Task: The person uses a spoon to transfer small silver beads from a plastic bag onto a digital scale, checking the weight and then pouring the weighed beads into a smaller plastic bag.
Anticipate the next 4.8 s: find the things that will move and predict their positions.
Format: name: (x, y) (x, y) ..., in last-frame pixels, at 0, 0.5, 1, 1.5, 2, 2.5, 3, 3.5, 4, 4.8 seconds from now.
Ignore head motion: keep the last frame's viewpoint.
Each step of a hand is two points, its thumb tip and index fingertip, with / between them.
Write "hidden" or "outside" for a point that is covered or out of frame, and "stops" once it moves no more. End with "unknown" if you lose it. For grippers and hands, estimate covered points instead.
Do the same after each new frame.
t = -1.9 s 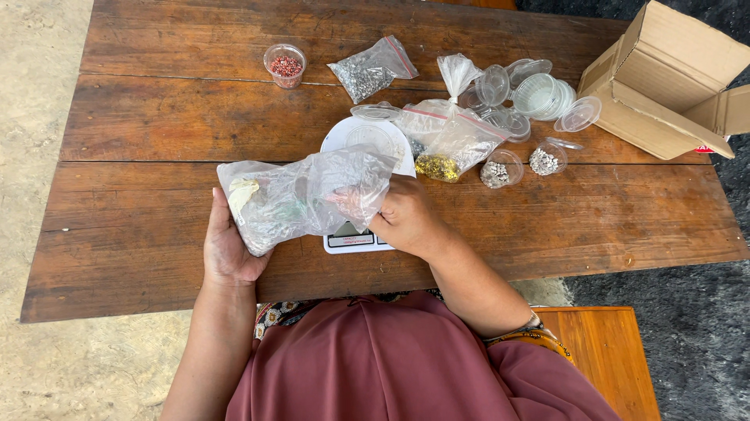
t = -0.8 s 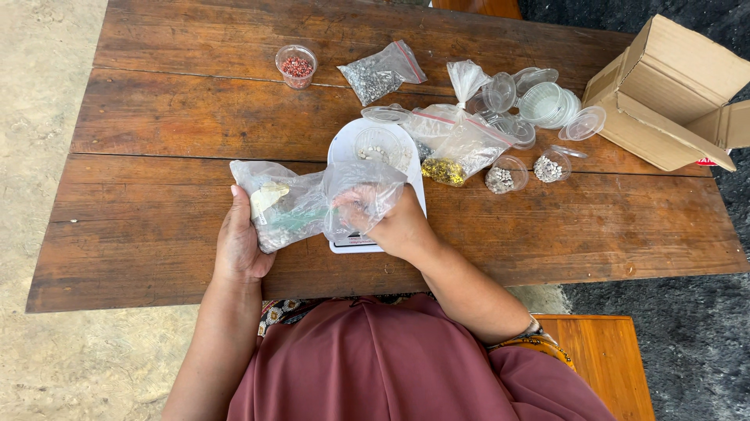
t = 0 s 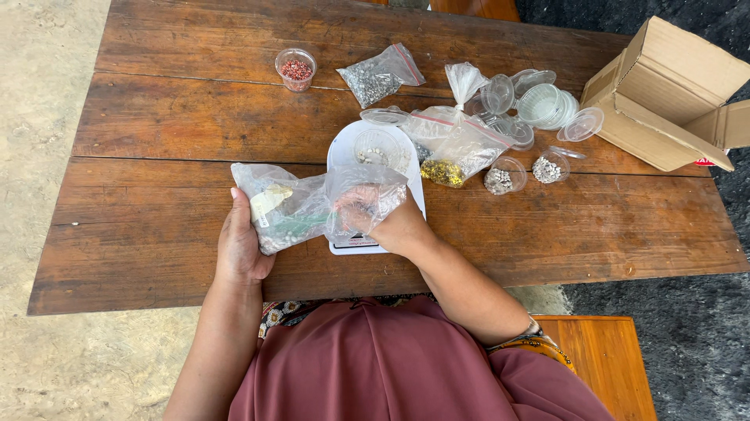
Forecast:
clear plastic bag of silver beads: (308, 206) (307, 204) (311, 199) (317, 173) (283, 118) (278, 99) (298, 133) (290, 126) (292, 127) (304, 135)
green plastic spoon: (309, 219) (321, 212) (349, 188) (395, 150) (439, 128) (412, 141) (399, 138) (401, 141) (395, 151) (420, 127)
left hand: (234, 184)/(269, 185) (234, 183)/(268, 186) (230, 183)/(267, 182) (229, 169)/(270, 170) (206, 140)/(252, 142) (216, 127)/(257, 127) (223, 129)/(261, 128) (217, 132)/(255, 130) (220, 133)/(258, 133) (232, 135)/(268, 137)
right hand: (341, 207)/(339, 207) (356, 196)/(354, 190) (376, 182)/(382, 176) (438, 148)/(433, 140) (482, 132)/(478, 122) (447, 144)/(441, 136) (431, 146)/(417, 144) (431, 143)/(421, 143) (426, 150)/(407, 152) (465, 142)/(458, 138)

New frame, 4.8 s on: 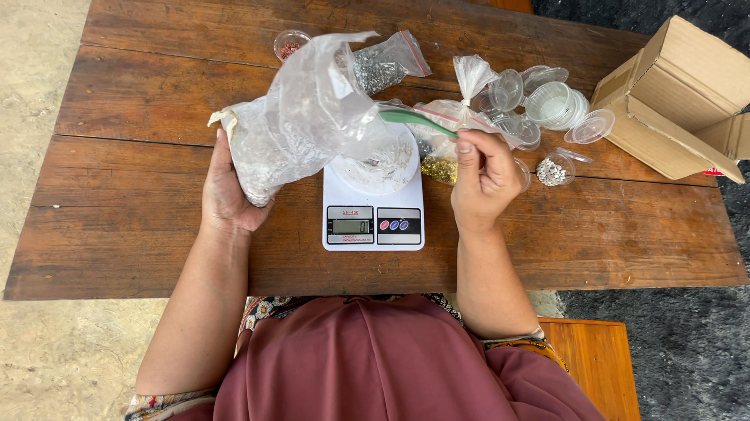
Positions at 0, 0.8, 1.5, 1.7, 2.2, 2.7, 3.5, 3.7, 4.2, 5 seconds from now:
clear plastic bag of silver beads: (299, 123) (316, 142) (321, 157) (320, 156) (318, 156) (323, 152) (318, 147) stops
green plastic spoon: (422, 120) (318, 146) (315, 161) (315, 163) (313, 170) (328, 159) (332, 148) (331, 148) (314, 164) (320, 153)
left hand: (222, 119)/(260, 122) (241, 130)/(268, 133) (232, 128)/(269, 127) (235, 130)/(270, 127) (234, 128)/(271, 131) (232, 124)/(269, 128) (226, 121)/(263, 128) (224, 122)/(261, 127) (226, 124)/(260, 123) (229, 126)/(260, 122)
right hand: (469, 139)/(462, 134) (367, 131)/(351, 140) (345, 160)/(339, 155) (345, 161)/(336, 152) (350, 161)/(339, 155) (357, 153)/(358, 138) (373, 141)/(371, 135) (369, 143)/(367, 134) (357, 158)/(361, 159) (357, 144)/(357, 144)

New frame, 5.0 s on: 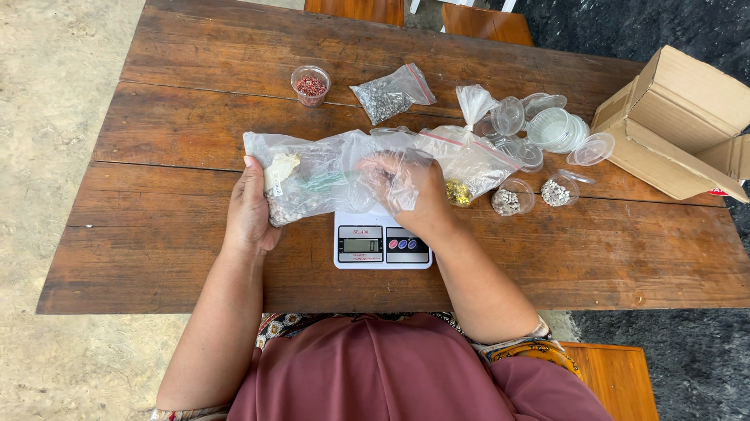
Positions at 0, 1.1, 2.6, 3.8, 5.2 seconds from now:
clear plastic bag of silver beads: (328, 174) (328, 173) (292, 131) (331, 161) (346, 141)
green plastic spoon: (330, 179) (337, 177) (432, 142) (327, 174) (327, 167)
left hand: (248, 155)/(276, 151) (245, 151)/(273, 149) (210, 142)/(249, 141) (255, 142)/(289, 147) (273, 135)/(309, 140)
right hand: (365, 170)/(365, 170) (366, 166)/(361, 163) (471, 138)/(465, 127) (363, 167)/(356, 155) (424, 183)/(423, 181)

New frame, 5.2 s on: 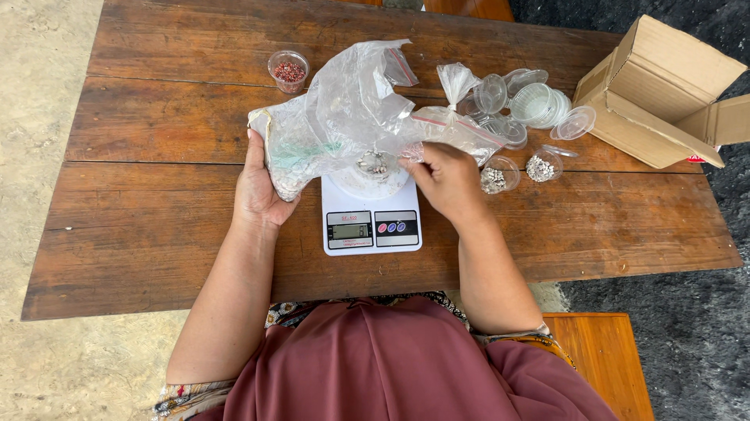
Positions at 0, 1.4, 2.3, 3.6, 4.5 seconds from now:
clear plastic bag of silver beads: (328, 123) (319, 146) (333, 143) (336, 136) (309, 123)
green plastic spoon: (311, 150) (309, 161) (339, 145) (364, 138) (436, 106)
left hand: (252, 120)/(290, 124) (255, 121)/(274, 122) (268, 129)/(272, 113) (256, 123)/(264, 112) (230, 122)/(240, 111)
right hand: (409, 161)/(408, 159) (342, 177)/(347, 154) (366, 144)/(367, 136) (397, 133)/(401, 129) (471, 103)/(469, 95)

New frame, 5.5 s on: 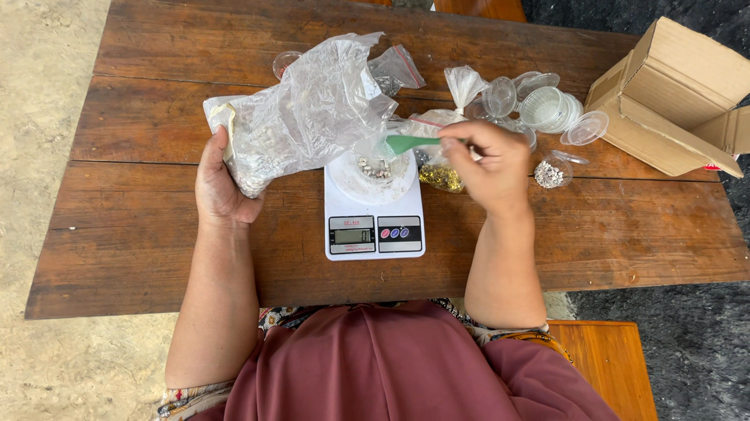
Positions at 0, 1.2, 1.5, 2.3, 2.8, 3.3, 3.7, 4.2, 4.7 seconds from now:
clear plastic bag of silver beads: (299, 117) (335, 158) (339, 159) (340, 149) (331, 142) (301, 116) (300, 115) (305, 121) (349, 157)
green plastic spoon: (415, 141) (330, 161) (329, 171) (370, 153) (420, 130) (442, 135) (403, 146) (454, 115) (356, 151)
left hand: (220, 122)/(245, 118) (268, 135)/(277, 123) (272, 135)/(282, 124) (262, 130)/(272, 118) (244, 128)/(253, 116) (219, 119)/(243, 113) (217, 121)/(246, 117) (224, 122)/(250, 117) (272, 136)/(281, 123)
right hand: (450, 141)/(436, 135) (358, 173)/(360, 162) (365, 174)/(356, 167) (398, 151)/(408, 141) (459, 127)/(455, 117) (477, 125)/(474, 117) (424, 140)/(408, 139) (495, 117)/(494, 114) (393, 156)/(401, 162)

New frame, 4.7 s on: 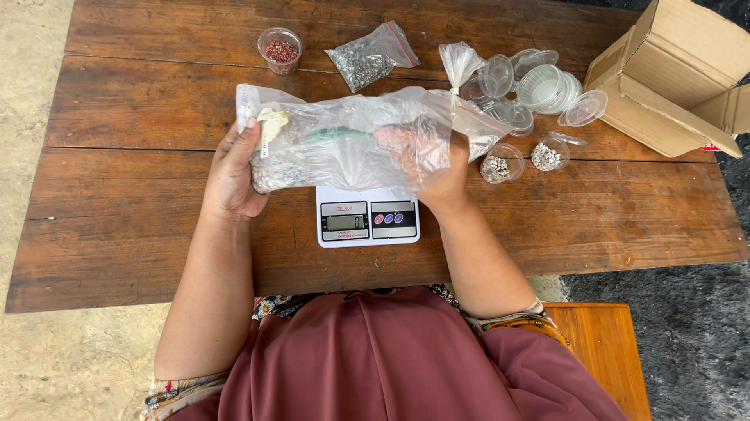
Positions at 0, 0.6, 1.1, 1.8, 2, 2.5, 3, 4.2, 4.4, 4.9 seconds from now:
clear plastic bag of silver beads: (340, 140) (334, 147) (337, 146) (338, 144) (340, 143) (345, 138) (320, 120) (251, 66) (249, 71) (283, 80)
green plastic spoon: (346, 133) (323, 150) (330, 153) (337, 159) (347, 149) (372, 131) (401, 117) (398, 128) (392, 126) (433, 75)
left hand: (257, 119)/(267, 104) (258, 121)/(265, 102) (258, 120)/(269, 104) (259, 118)/(272, 105) (258, 117)/(271, 104) (254, 116)/(267, 101) (232, 111)/(242, 95) (177, 101)/(216, 107) (171, 100)/(218, 107) (194, 108)/(231, 96)
right hand: (385, 137)/(394, 144) (354, 160)/(350, 151) (366, 150)/(358, 146) (371, 147)/(368, 136) (380, 140)/(380, 129) (402, 127)/(410, 114) (441, 113)/(439, 104) (424, 125)/(412, 119) (420, 124)/(408, 123) (476, 88)/(474, 82)

